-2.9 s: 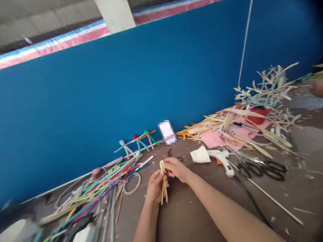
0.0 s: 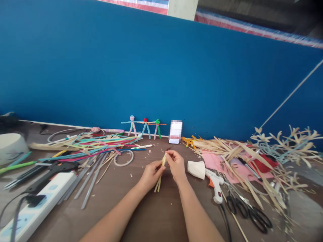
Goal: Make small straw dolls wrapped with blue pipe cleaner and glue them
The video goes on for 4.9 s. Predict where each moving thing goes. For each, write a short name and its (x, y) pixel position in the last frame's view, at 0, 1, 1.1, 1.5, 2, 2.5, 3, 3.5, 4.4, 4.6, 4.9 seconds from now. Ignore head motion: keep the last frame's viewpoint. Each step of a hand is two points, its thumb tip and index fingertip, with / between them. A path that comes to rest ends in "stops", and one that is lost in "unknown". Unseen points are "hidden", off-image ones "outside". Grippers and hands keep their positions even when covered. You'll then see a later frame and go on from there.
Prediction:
folded pale yellow straw bundle: (161, 169) (161, 162) (160, 162) (161, 162) (160, 162) (158, 168) (159, 169) (159, 170) (158, 159) stops
left hand: (166, 168)/(168, 166) (162, 164)/(164, 169) (162, 164)/(164, 170) (161, 164)/(164, 167) (162, 164)/(162, 170) (161, 161)/(162, 167) (163, 162)/(164, 168) (163, 162)/(164, 170) (158, 161)/(161, 163) (159, 162)/(161, 166) (160, 162)/(161, 168)
right hand: (166, 154)/(165, 153) (166, 158)/(161, 153) (166, 158)/(161, 153) (166, 158)/(161, 153) (165, 159)/(160, 153) (163, 157)/(161, 156) (165, 155)/(161, 154) (163, 156)/(161, 155) (161, 158)/(159, 161) stops

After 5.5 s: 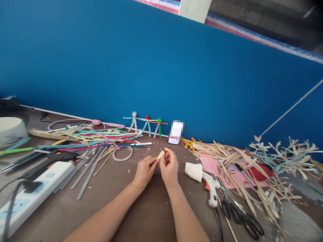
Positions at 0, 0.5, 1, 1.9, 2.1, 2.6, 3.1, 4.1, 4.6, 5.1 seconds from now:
folded pale yellow straw bundle: (159, 157) (160, 158) (160, 159) (160, 160) (159, 160) (156, 163) (157, 164) (157, 166) (157, 166) (158, 168)
left hand: (158, 160)/(162, 160) (159, 162)/(163, 162) (159, 162)/(161, 166) (159, 163)/(162, 163) (159, 163)/(161, 163) (160, 160)/(162, 162) (159, 158)/(159, 166) (161, 161)/(160, 167) stops
right hand: (163, 157)/(164, 149) (165, 157)/(162, 153) (165, 157)/(161, 153) (166, 158)/(161, 155) (165, 159)/(161, 153) (161, 156)/(158, 156) (160, 157)/(158, 157) (162, 156)/(162, 159) (160, 157)/(158, 157) (160, 157)/(160, 159)

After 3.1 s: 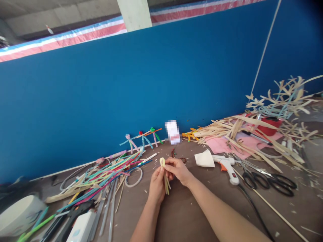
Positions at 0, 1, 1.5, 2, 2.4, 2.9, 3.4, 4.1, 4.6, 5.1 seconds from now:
folded pale yellow straw bundle: (165, 173) (166, 175) (165, 174) (167, 176) (155, 171) (154, 169) stops
left hand: (164, 167)/(167, 174) (167, 168)/(170, 173) (165, 168)/(168, 173) (168, 168)/(171, 173) (152, 164)/(153, 164) (151, 164)/(152, 167) (152, 166)/(152, 171) (150, 166)/(150, 168) (151, 166)/(151, 171) (153, 164)/(155, 168)
right hand: (164, 166)/(162, 167) (166, 164)/(168, 165) (164, 165)/(163, 165) (164, 166)/(166, 167) (160, 172)/(166, 172) (158, 175)/(162, 183) (160, 177)/(167, 182) (160, 176)/(164, 182) (161, 184)/(166, 188) (159, 177)/(161, 184)

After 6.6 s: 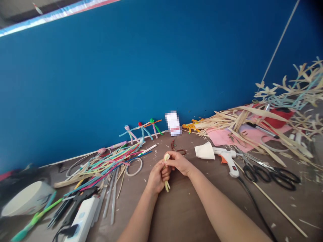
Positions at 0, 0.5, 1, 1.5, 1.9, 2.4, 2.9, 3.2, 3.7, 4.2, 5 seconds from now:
folded pale yellow straw bundle: (167, 169) (165, 168) (160, 164) (153, 161) (152, 160) (149, 160) (156, 165) (155, 165) (157, 165) (159, 165) (154, 163)
thin metal wire: hidden hidden hidden hidden hidden hidden hidden hidden (320, 156) (265, 165) (169, 169)
left hand: (166, 161)/(165, 166) (164, 160)/(164, 165) (158, 158)/(157, 163) (153, 157)/(153, 160) (150, 156)/(150, 158) (150, 156)/(149, 160) (155, 157)/(155, 161) (154, 158)/(154, 162) (154, 158)/(155, 161) (158, 158)/(158, 161) (152, 157)/(153, 159)
right hand: (165, 162)/(166, 161) (167, 162)/(163, 157) (160, 160)/(165, 162) (156, 170)/(157, 169) (160, 170)/(160, 173) (159, 179)/(158, 180) (282, 155)/(280, 155) (302, 160)/(310, 166) (321, 160)/outside (275, 172)/(276, 176) (180, 173)/(178, 175)

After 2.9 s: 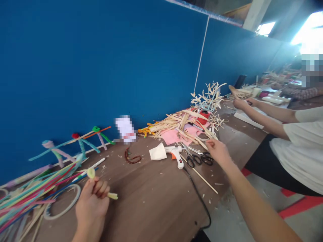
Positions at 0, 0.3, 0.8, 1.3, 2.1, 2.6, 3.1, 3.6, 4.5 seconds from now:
folded pale yellow straw bundle: (100, 186) (99, 187) (101, 186) (105, 185) (96, 185) (95, 187) (107, 186) (111, 186) (109, 189)
thin metal wire: hidden hidden (219, 140) (195, 154) (120, 184) (121, 167) (106, 153) (118, 158) hidden
left hand: (98, 177)/(98, 182) (97, 178)/(97, 183) (97, 177)/(99, 181) (102, 176)/(103, 180) (93, 178)/(95, 180) (92, 178)/(96, 181) (107, 176)/(111, 181) (112, 178)/(115, 184) (109, 178)/(112, 185)
right hand: (205, 144)/(205, 144) (214, 144)/(218, 148) (220, 143)/(222, 150) (200, 158)/(201, 160) (132, 184)/(131, 188) (132, 172)/(128, 174) (115, 154)/(120, 145) (116, 152)/(119, 149) (106, 147)/(109, 147)

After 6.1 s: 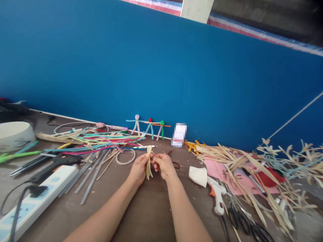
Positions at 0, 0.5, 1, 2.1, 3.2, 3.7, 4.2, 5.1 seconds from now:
folded pale yellow straw bundle: (149, 162) (148, 161) (158, 170) (156, 167) (153, 165) (150, 162) stops
thin metal wire: (155, 163) (155, 167) (163, 170) (160, 171) (157, 171) (156, 172) stops
left hand: (152, 155)/(155, 155) (149, 154)/(151, 154) (161, 162)/(162, 164) (160, 161)/(159, 163) (156, 158)/(154, 161) (153, 156)/(152, 158) stops
right hand: (152, 157)/(154, 160) (154, 164)/(154, 165) (165, 172)/(160, 176) (165, 174)/(160, 177) (160, 176)/(156, 180) (159, 179)/(158, 185) (159, 179)/(156, 183) (158, 182)/(156, 188)

